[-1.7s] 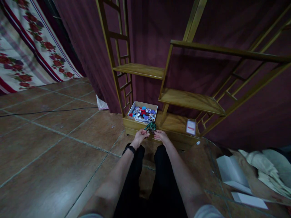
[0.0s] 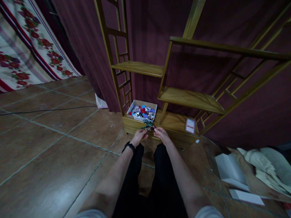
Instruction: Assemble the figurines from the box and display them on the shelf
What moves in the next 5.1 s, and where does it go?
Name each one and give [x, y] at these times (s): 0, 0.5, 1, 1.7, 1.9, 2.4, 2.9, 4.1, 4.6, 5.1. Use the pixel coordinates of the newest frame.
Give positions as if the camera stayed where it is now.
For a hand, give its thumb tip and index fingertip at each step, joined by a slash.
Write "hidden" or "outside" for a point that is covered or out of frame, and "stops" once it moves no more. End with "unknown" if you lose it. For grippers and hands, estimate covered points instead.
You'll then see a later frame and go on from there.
green and black figurine: [149, 125] [149, 124] [149, 125] [154, 127] [155, 128] [157, 128] [157, 128] [152, 126] [154, 126] [155, 126]
left hand: [148, 130]/[147, 133] [149, 131]/[147, 133] [148, 131]/[146, 132] [151, 135]/[149, 133] [152, 135]/[150, 133] [148, 134]/[151, 129] [148, 134]/[151, 128] [147, 131]/[147, 129] [150, 132]/[149, 132] [153, 135]/[151, 134]

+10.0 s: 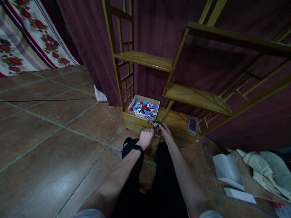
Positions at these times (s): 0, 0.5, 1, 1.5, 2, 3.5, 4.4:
left hand: [153, 134]/[153, 133] [155, 131]/[153, 131] [155, 130]/[156, 133] [155, 129]/[156, 131] [153, 131]/[154, 130] [150, 128]/[150, 124] [152, 128]/[153, 126]
right hand: [160, 126]/[161, 123] [168, 125]/[166, 124] [162, 127]/[162, 126] stops

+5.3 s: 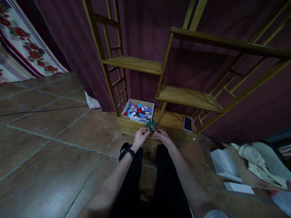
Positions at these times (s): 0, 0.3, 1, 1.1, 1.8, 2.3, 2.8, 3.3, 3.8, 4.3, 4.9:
green and black figurine: [151, 125] [153, 126] [153, 126] [152, 127] [153, 127] [153, 127] [155, 129] [157, 132] [157, 133] [155, 130] [150, 125]

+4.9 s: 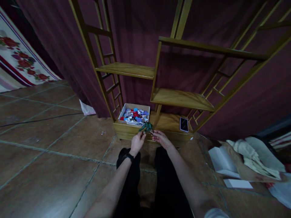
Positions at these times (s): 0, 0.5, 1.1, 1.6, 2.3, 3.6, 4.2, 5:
green and black figurine: [147, 128] [146, 127] [146, 127] [145, 130] [148, 128] [147, 126] [151, 131] [154, 131]
left hand: [146, 136]/[145, 134] [146, 135]/[145, 137] [147, 135]/[144, 136] [146, 137]/[143, 136] [151, 137]/[147, 138] [147, 133]/[145, 135] [150, 135]/[148, 135] [152, 138]/[150, 135]

